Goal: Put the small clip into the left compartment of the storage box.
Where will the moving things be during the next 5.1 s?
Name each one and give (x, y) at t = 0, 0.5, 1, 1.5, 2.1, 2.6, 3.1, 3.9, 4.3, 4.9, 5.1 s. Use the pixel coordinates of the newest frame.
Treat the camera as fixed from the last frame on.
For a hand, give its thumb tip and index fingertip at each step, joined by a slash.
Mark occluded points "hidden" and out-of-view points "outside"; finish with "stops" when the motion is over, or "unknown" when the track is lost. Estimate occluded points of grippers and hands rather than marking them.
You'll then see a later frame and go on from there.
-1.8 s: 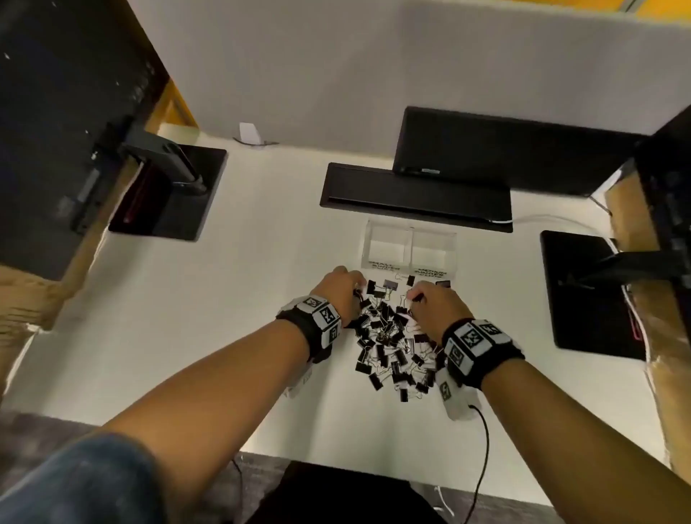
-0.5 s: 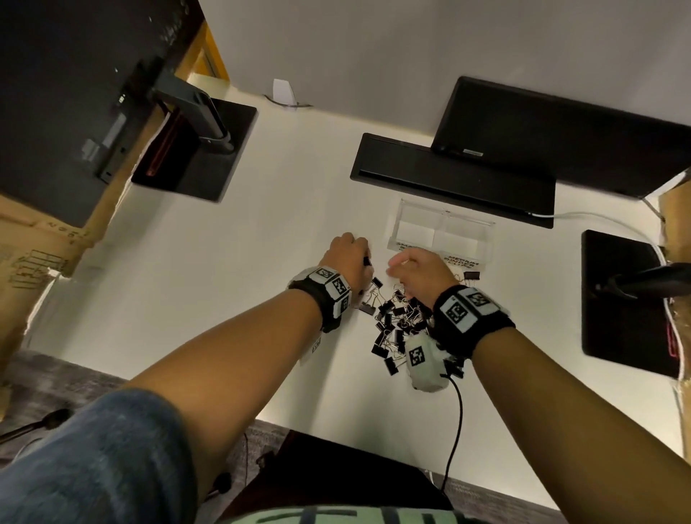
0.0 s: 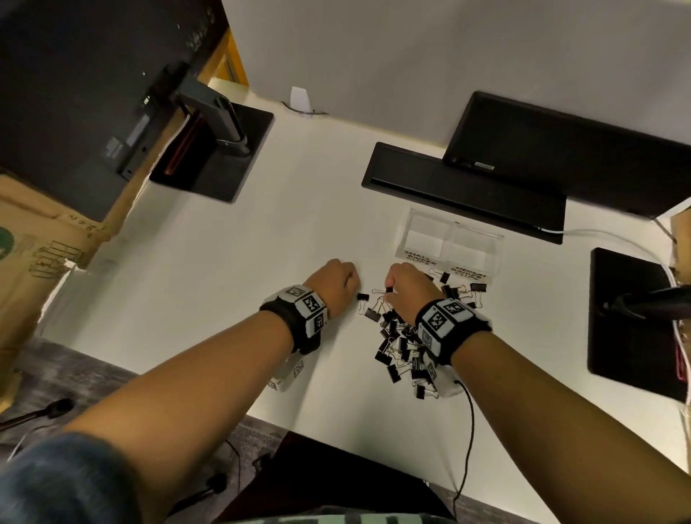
small black binder clip: (389, 290) (433, 232) (413, 234) stops
small black binder clip: (363, 297) (368, 296) (380, 264) (406, 257) (436, 249) stops
small black binder clip: hidden hidden hidden hidden hidden (467, 294) (418, 314) hidden hidden (469, 270) (438, 234)
small black binder clip: hidden hidden hidden hidden hidden hidden hidden hidden (438, 296) (457, 258) hidden
left hand: (351, 275)/(353, 283) (360, 301)/(374, 290) (388, 264)/(385, 267) (431, 228)/(435, 219) (404, 291)/(406, 289) (386, 304)/(395, 302) (386, 316)/(393, 309) (385, 311)/(393, 301) (388, 304)/(397, 295) (392, 283)/(402, 288) (391, 274)/(399, 286)
right hand: (387, 291)/(388, 284) (442, 229)/(434, 227) (470, 238)/(458, 236) (456, 314)/(447, 306) (440, 307)/(436, 298) (464, 293)/(452, 295) (409, 320)/(408, 315) (411, 311)/(420, 321) (436, 291)/(435, 293) (466, 260)/(448, 252) (444, 236)/(434, 227)

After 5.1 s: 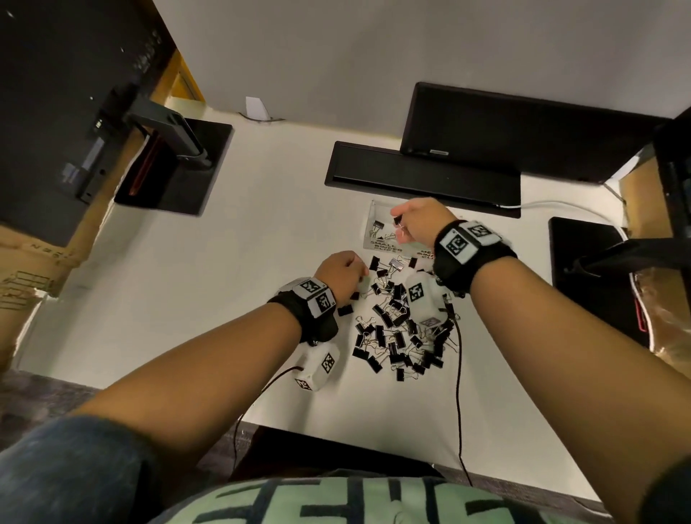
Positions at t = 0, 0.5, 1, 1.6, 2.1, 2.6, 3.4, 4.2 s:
small black binder clip: (397, 220) (374, 232) (374, 232) (374, 232) (374, 232) hidden hidden hidden
small black binder clip: hidden hidden hidden hidden hidden (393, 215) (398, 228) (398, 228)
left hand: (358, 264)/(367, 274) (377, 308)/(380, 296) (380, 304)/(375, 293) (376, 305)/(373, 294) (375, 269)/(365, 275) (393, 212)/(388, 212) (371, 291)/(374, 285) (356, 294)/(372, 288)
right hand: (403, 222)/(394, 214) (406, 250)/(402, 262) (405, 285)/(403, 279) (396, 295)/(400, 296) (393, 287)/(403, 276) (397, 285)/(401, 278) (395, 263)/(383, 263) (397, 287)/(402, 281)

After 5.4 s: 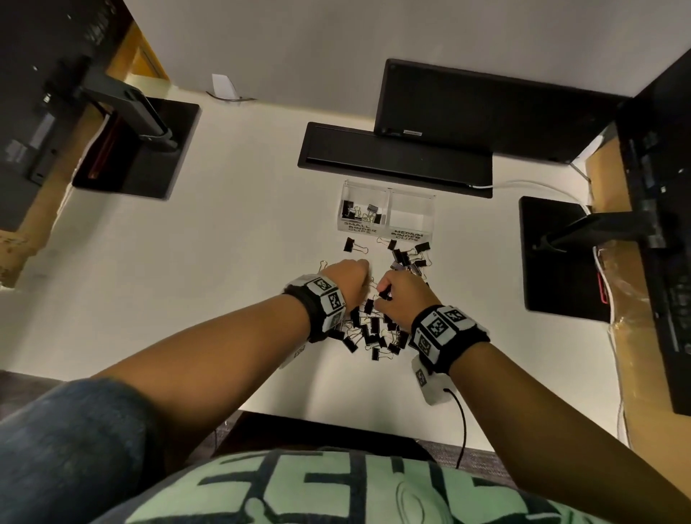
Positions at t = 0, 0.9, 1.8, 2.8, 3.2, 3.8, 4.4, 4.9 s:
small black binder clip: (385, 292) hidden (364, 196) hidden hidden hidden hidden hidden
small black binder clip: hidden hidden hidden hidden hidden (364, 319) (380, 288) (386, 225)
left hand: (367, 284)/(363, 279) (355, 189)/(353, 193) (341, 288)/(350, 280) (330, 301)/(338, 295) (331, 306)/(335, 302) (342, 308)/(356, 290) (325, 260)/(341, 273) (333, 301)/(350, 289)
right hand: (377, 301)/(378, 292) (353, 278)/(357, 275) (363, 193)/(357, 191) (378, 259)/(383, 253) (376, 259)/(377, 249) (356, 324)/(361, 316) (381, 284)/(379, 284) (383, 214)/(377, 213)

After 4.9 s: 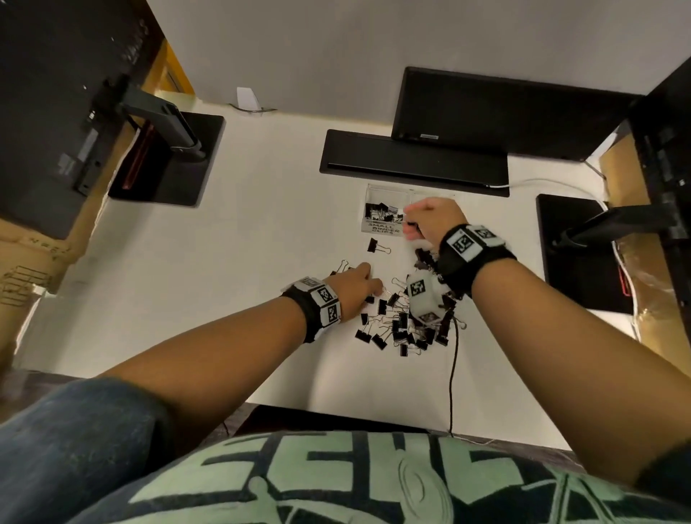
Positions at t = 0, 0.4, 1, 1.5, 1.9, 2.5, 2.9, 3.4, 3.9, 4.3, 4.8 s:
small black binder clip: (411, 225) (398, 212) hidden hidden hidden hidden hidden hidden hidden hidden hidden
small black binder clip: hidden hidden hidden hidden (390, 319) (421, 290) (424, 296) (427, 304) (426, 253) hidden hidden
left hand: (361, 299)/(377, 288) (375, 287)/(375, 279) (384, 200)/(389, 192) (366, 292)/(379, 290) (364, 312)/(367, 301) (375, 299)/(370, 291) (380, 275)/(390, 278) (409, 317)/(406, 323) (404, 348)/(405, 328) (389, 306)/(390, 302) (385, 201)/(391, 201)
right hand: (409, 214)/(402, 213) (403, 206)/(391, 191) (404, 290)/(391, 291) (405, 291)/(392, 291) (389, 320)/(381, 311) (437, 285)/(432, 276) (423, 315)/(416, 326) (413, 308)/(417, 309) (424, 251)/(425, 250) (394, 202)/(397, 196) (438, 272)/(428, 274)

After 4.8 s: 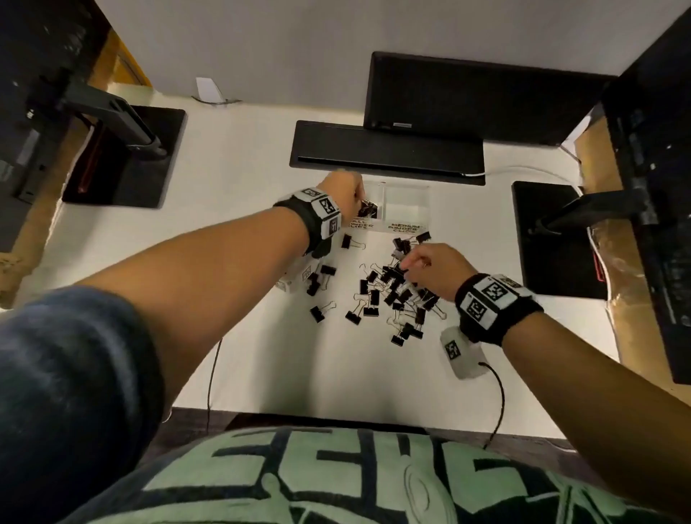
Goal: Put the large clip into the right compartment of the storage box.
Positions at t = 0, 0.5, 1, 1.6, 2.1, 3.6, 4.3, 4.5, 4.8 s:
large black binder clip: hidden hidden hidden hidden hidden (396, 325) (387, 336) (372, 343) (372, 343)
left hand: (355, 195)/(362, 195) (382, 235)/(388, 222) (384, 330)/(388, 313) (381, 338)/(385, 320) (379, 331)/(380, 318) (387, 312)/(392, 298) (380, 330)/(381, 322) (381, 309)/(385, 296) (386, 318)/(381, 297)
right hand: (412, 268)/(401, 270) (402, 323)/(401, 318) (396, 328)/(395, 315) (394, 321)/(399, 315) (423, 303)/(415, 310) (413, 302)/(425, 299) (424, 311)/(419, 301) (419, 308)/(415, 297) (418, 309)/(417, 305)

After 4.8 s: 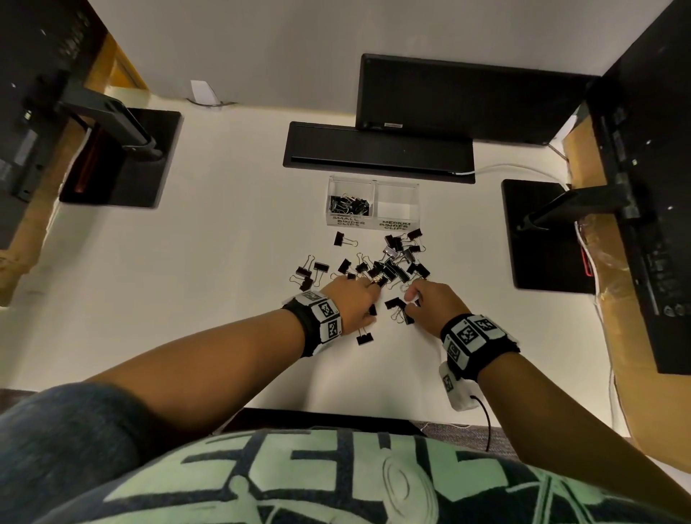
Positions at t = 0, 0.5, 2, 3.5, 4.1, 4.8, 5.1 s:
left hand: (378, 313)/(373, 293) (379, 244)/(369, 244) (380, 278)/(388, 267) (356, 268)/(361, 257) (357, 270)/(370, 259) (358, 272)/(369, 259) (360, 274)/(355, 259)
right hand: (409, 304)/(409, 300) (393, 295)/(404, 297) (430, 298)/(423, 299) (379, 281)/(375, 275) (383, 270)/(383, 266) (389, 275)/(388, 269) (385, 256)/(390, 259)

